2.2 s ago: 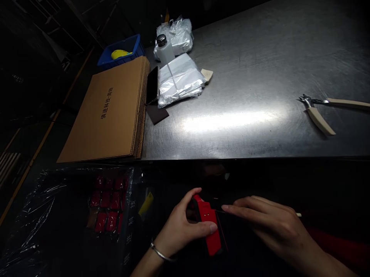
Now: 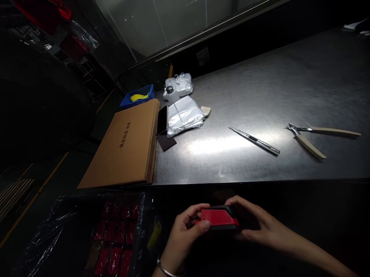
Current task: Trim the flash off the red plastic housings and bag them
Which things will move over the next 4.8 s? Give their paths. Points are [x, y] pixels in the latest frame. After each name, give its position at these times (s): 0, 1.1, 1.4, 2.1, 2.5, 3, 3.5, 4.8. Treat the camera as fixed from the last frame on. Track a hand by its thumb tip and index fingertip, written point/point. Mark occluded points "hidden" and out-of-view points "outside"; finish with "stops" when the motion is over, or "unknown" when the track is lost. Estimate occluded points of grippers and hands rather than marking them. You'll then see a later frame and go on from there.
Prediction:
red and black plastic housing: [220, 219] [224, 210] [223, 212] [223, 215] [223, 216] [222, 214] [221, 216] [225, 216]
left hand: [213, 222]/[211, 206] [221, 215]/[224, 219] [222, 218]/[211, 207] [224, 229]/[219, 199] [224, 218]/[218, 200] [225, 224]/[217, 200] [224, 232]/[221, 196] [227, 218]/[226, 219]
right hand: [235, 232]/[223, 208] [219, 232]/[221, 186] [218, 233]/[219, 185] [230, 230]/[220, 189] [222, 234]/[219, 188] [222, 236]/[218, 187] [230, 229]/[218, 192] [229, 230]/[230, 190]

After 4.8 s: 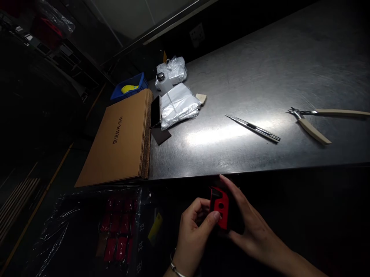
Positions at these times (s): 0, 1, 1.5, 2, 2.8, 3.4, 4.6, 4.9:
red and black plastic housing: [220, 209] [212, 206] [210, 208] [209, 207] [210, 208] [212, 215] stops
slim metal utility knife: [254, 129] [254, 129] [254, 129] [254, 129] [254, 129] [254, 129] [300, 179] [283, 200]
cream-handled flush cutters: [316, 121] [316, 121] [322, 118] [254, 210] [254, 214] [296, 127] [300, 120] [300, 120]
left hand: [221, 211]/[221, 212] [213, 209]/[216, 211] [210, 209]/[213, 208] [208, 210]/[213, 209] [208, 211]/[213, 211] [212, 210]/[216, 208] [211, 210]/[208, 202] [211, 210]/[207, 202]
right hand: [224, 221]/[225, 182] [252, 183]/[247, 162] [306, 114]/[311, 111] [251, 215]/[240, 195] [256, 216]/[246, 201] [281, 131]/[293, 123] [289, 176]/[261, 167] [266, 204]/[250, 201]

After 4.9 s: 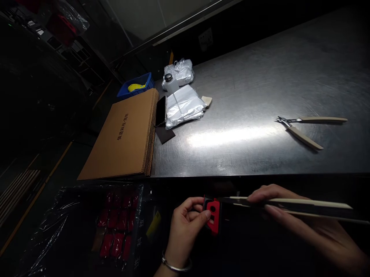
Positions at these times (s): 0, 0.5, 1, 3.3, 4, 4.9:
red and black plastic housing: [213, 215] [211, 214] [212, 213] [215, 206] [212, 211] [215, 213]
slim metal utility knife: [286, 202] [270, 218] [254, 205] [264, 131] stops
left hand: [212, 210]/[208, 202] [212, 209]/[208, 202] [214, 211]/[209, 202] [215, 232]/[199, 196] [211, 221]/[202, 203] [212, 222]/[205, 207]
right hand: [269, 205]/[253, 201] [240, 221]/[232, 210] [235, 212]/[228, 208] [229, 212]/[231, 215] [222, 193]/[220, 198] [223, 194]/[224, 200]

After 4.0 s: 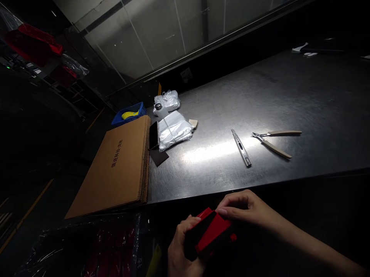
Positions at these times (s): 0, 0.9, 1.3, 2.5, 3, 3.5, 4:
red and black plastic housing: [210, 232] [214, 235] [215, 235] hidden hidden hidden [188, 217]
cream-handled flush cutters: [275, 141] [275, 141] [275, 141] [269, 153] [239, 205] stops
right hand: [216, 211]/[216, 217] [218, 212]/[221, 218] [219, 215]/[224, 220] [263, 161]/[257, 154] [235, 213]/[222, 193] [235, 215]/[223, 195] [237, 214]/[226, 195]

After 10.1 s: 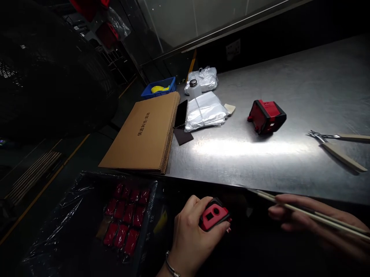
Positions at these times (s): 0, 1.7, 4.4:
red and black plastic housing: [214, 215] [213, 219] [231, 156]
slim metal utility knife: [309, 214] [311, 209] [267, 156]
left hand: [225, 223]/[218, 203] [226, 230]/[220, 207] [212, 109]/[210, 109]
right hand: [288, 204]/[273, 198] [296, 193]/[264, 191] unknown

